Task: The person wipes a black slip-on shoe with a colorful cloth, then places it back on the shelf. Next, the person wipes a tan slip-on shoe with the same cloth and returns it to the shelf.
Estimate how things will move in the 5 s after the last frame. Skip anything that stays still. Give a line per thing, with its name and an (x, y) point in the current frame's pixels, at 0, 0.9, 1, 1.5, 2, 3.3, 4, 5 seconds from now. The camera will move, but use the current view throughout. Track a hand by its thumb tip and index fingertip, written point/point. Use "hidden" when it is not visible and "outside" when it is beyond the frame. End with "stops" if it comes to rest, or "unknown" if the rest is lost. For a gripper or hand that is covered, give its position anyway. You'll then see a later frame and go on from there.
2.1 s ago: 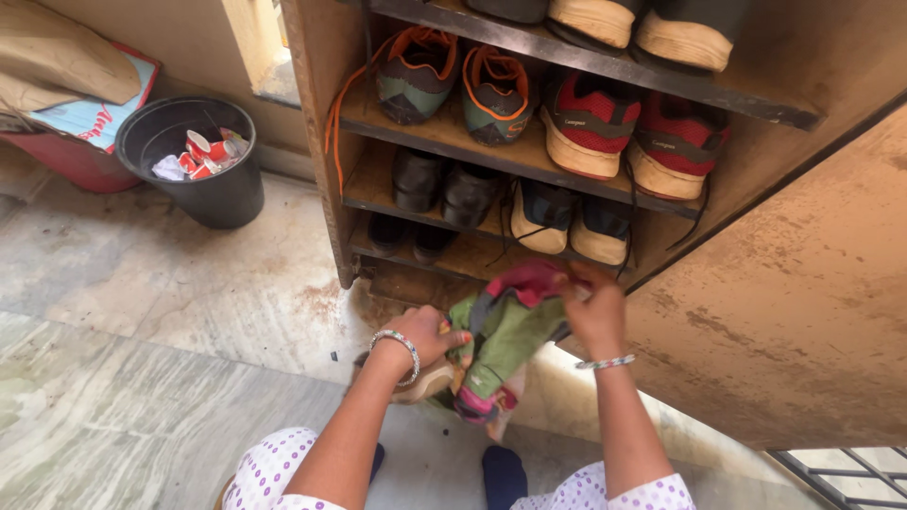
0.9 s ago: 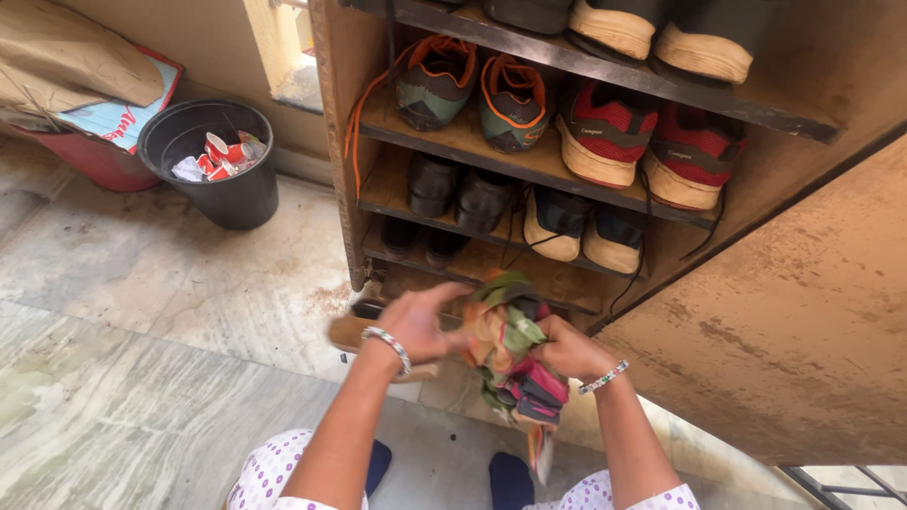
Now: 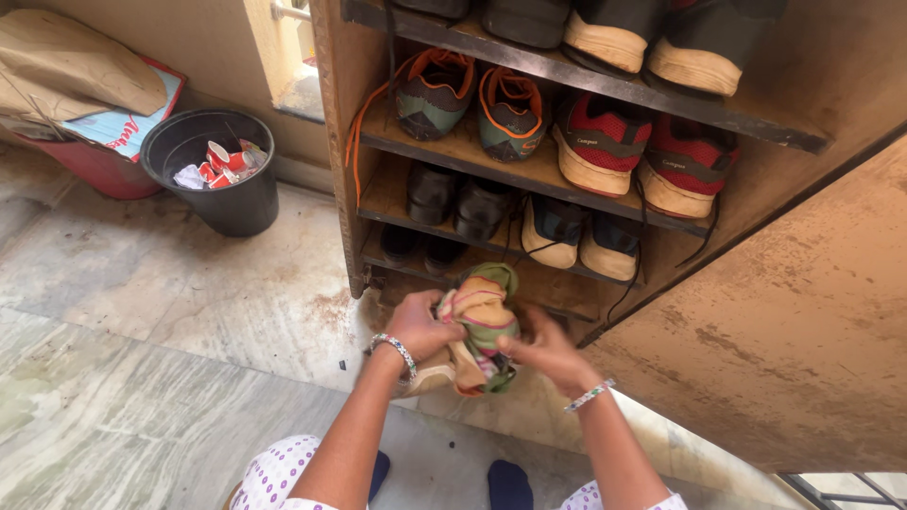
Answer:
colorful cloth: (480, 329) (533, 286) (507, 294) (492, 318) (489, 298) (499, 309) (508, 300) (497, 305)
tan slip-on shoe: (432, 371) (426, 385) (452, 391) (446, 381) (458, 369) (464, 377) (443, 349) (418, 318)
left hand: (462, 334)/(453, 312) (487, 341)/(465, 327) (506, 346)/(486, 334) (500, 338)/(497, 312) (480, 293)/(482, 286) (508, 330)/(492, 295) (421, 289)/(428, 299) (440, 295)/(448, 291)
right hand: (494, 337)/(516, 304) (547, 303)/(562, 285) (530, 308)/(541, 294) (518, 308)/(508, 295) (520, 304)/(501, 299) (538, 303)/(513, 290) (518, 331)/(526, 292) (508, 331)/(507, 298)

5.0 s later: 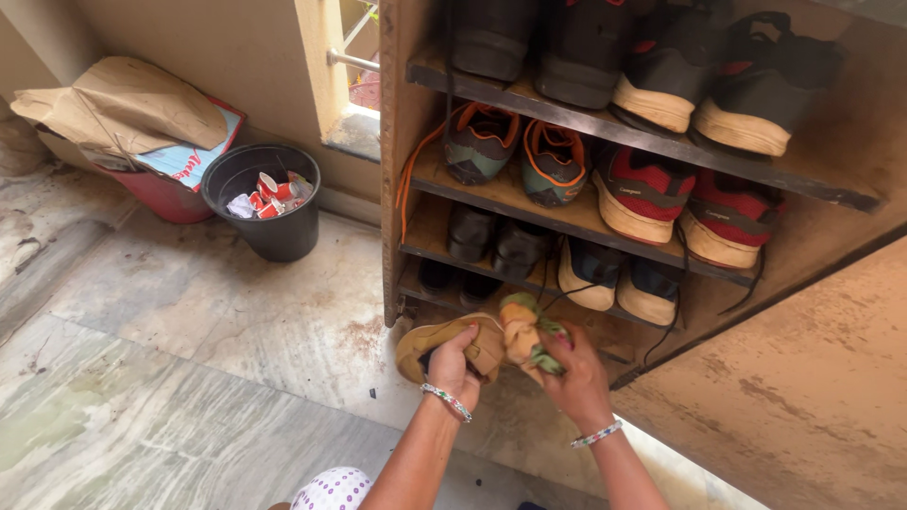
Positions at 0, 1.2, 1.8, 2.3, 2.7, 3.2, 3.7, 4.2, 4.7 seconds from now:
colorful cloth: (527, 337) (508, 348) (494, 353) (529, 353) (525, 351) (513, 359) (535, 348) (535, 360) (511, 357)
tan slip-on shoe: (448, 346) (426, 334) (434, 329) (477, 328) (470, 338) (461, 324) (482, 338) (486, 337) (465, 326)
left hand: (471, 324)/(478, 320) (468, 346)/(470, 342) (482, 358)/(479, 334) (493, 387)/(507, 355) (489, 385)/(500, 355) (492, 390)/(506, 356) (500, 406)/(512, 373) (519, 428)/(522, 399) (480, 344)/(481, 343)
right hand: (538, 365)/(538, 330) (528, 378)/(515, 340) (513, 388)/(485, 355) (550, 376)/(528, 347) (559, 378)/(529, 347) (550, 384)/(515, 355) (539, 358)/(538, 337) (519, 364)/(539, 350) (500, 380)/(515, 362)

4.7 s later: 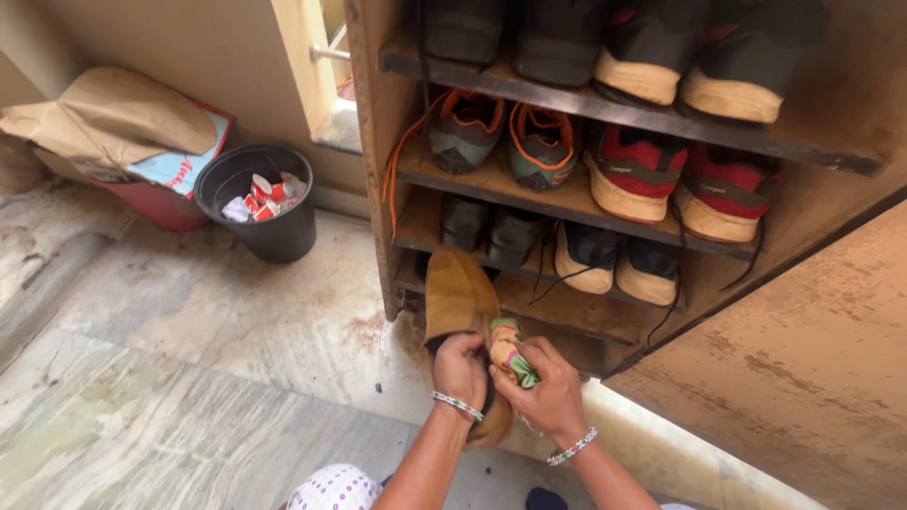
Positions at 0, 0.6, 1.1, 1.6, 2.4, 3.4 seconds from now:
colorful cloth: (509, 351) (496, 368) (536, 327) (500, 365) (519, 344) (519, 338)
tan slip-on shoe: (463, 323) (477, 317) (492, 336) (485, 319) (487, 320) (475, 329)
left hand: (479, 340)/(481, 339) (455, 321)/(478, 321) (476, 329)/(489, 325) (469, 320)/(472, 327) (490, 330)/(495, 314) (487, 314)/(494, 319)
right hand: (498, 375)/(513, 356) (501, 404)/(484, 359) (533, 356)/(533, 316) (503, 399)/(497, 353) (518, 375)/(514, 332) (525, 369)/(514, 326)

